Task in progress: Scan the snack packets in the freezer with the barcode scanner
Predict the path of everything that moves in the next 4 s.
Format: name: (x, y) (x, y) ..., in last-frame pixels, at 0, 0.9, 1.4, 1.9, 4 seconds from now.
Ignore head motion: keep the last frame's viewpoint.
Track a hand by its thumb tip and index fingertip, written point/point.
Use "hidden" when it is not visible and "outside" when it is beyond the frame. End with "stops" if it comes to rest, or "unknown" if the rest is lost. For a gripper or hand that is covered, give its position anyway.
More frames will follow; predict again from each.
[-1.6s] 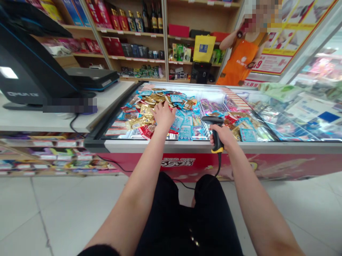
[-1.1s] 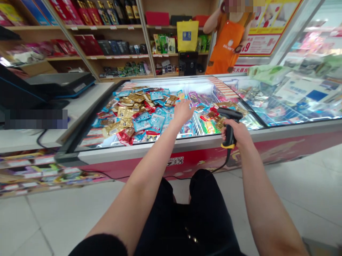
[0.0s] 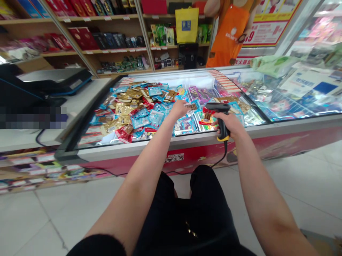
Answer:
black and yellow barcode scanner: (221, 118) (174, 121) (166, 123) (169, 122) (223, 126)
blue and brown snack packet: (192, 107) (152, 106) (146, 108) (136, 100) hidden
left hand: (189, 110)/(189, 108) (150, 109)/(148, 108) (145, 110)/(144, 109) (135, 105)/(132, 99) unknown
right hand: (214, 116)/(214, 117) (167, 125)/(171, 126) (159, 127)/(163, 130) (162, 126)/(165, 127) (214, 126)/(217, 129)

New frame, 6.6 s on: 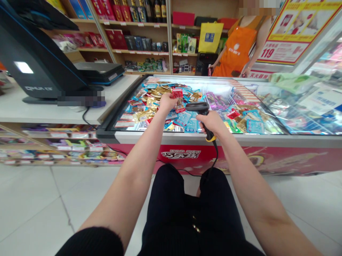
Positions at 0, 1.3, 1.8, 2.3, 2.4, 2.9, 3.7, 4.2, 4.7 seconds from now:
black and yellow barcode scanner: (204, 116) (269, 126) (250, 120) (244, 118) (243, 119) (234, 121) (208, 120) (208, 119) (219, 117)
red snack packet: (232, 114) (232, 114) (232, 114) (232, 114) (232, 114) (217, 112) (184, 106) (182, 106) (179, 107)
left hand: (177, 101)/(177, 99) (259, 117)/(254, 107) (238, 114)/(234, 111) unknown
right hand: (197, 119)/(200, 122) (265, 121)/(265, 123) (244, 117)/(244, 120) (238, 115)/(239, 117) (237, 115)/(239, 118) (227, 119)/(229, 120) (204, 125)/(207, 124) (205, 125)/(206, 124) (213, 122)/(216, 121)

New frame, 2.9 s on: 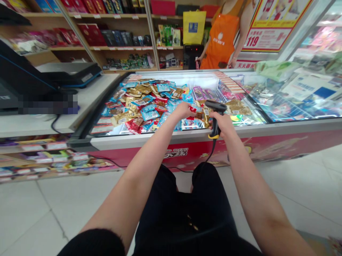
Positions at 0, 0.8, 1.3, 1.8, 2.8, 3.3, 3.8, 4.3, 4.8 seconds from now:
black and yellow barcode scanner: (216, 116) (189, 118) (189, 117) (200, 114) (224, 118) (223, 118) (219, 115) stops
red snack packet: (192, 110) (160, 105) (161, 105) (161, 105) hidden hidden hidden hidden hidden
left hand: (195, 115)/(191, 113) (162, 100)/(162, 99) (161, 101)/(161, 99) (157, 96)/(154, 87) unknown
right hand: (209, 115)/(211, 115) (186, 124)/(188, 121) (185, 123)/(188, 122) (195, 119)/(197, 118) (216, 120)/(219, 121) (216, 120)/(219, 122) (213, 112)/(214, 119) stops

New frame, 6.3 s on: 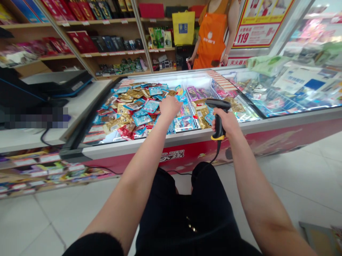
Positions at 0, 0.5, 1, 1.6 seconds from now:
black and yellow barcode scanner: (219, 114) (229, 117) (225, 115) (220, 115)
gold snack packet: (201, 110) (201, 110) (198, 103) (194, 103)
left hand: (182, 103)/(177, 104) (207, 116)/(198, 112) (192, 101)/(192, 97) (191, 103)/(193, 100)
right hand: (214, 111)/(214, 115) (224, 113)/(225, 117) (217, 113)/(220, 116) (213, 118)/(216, 121)

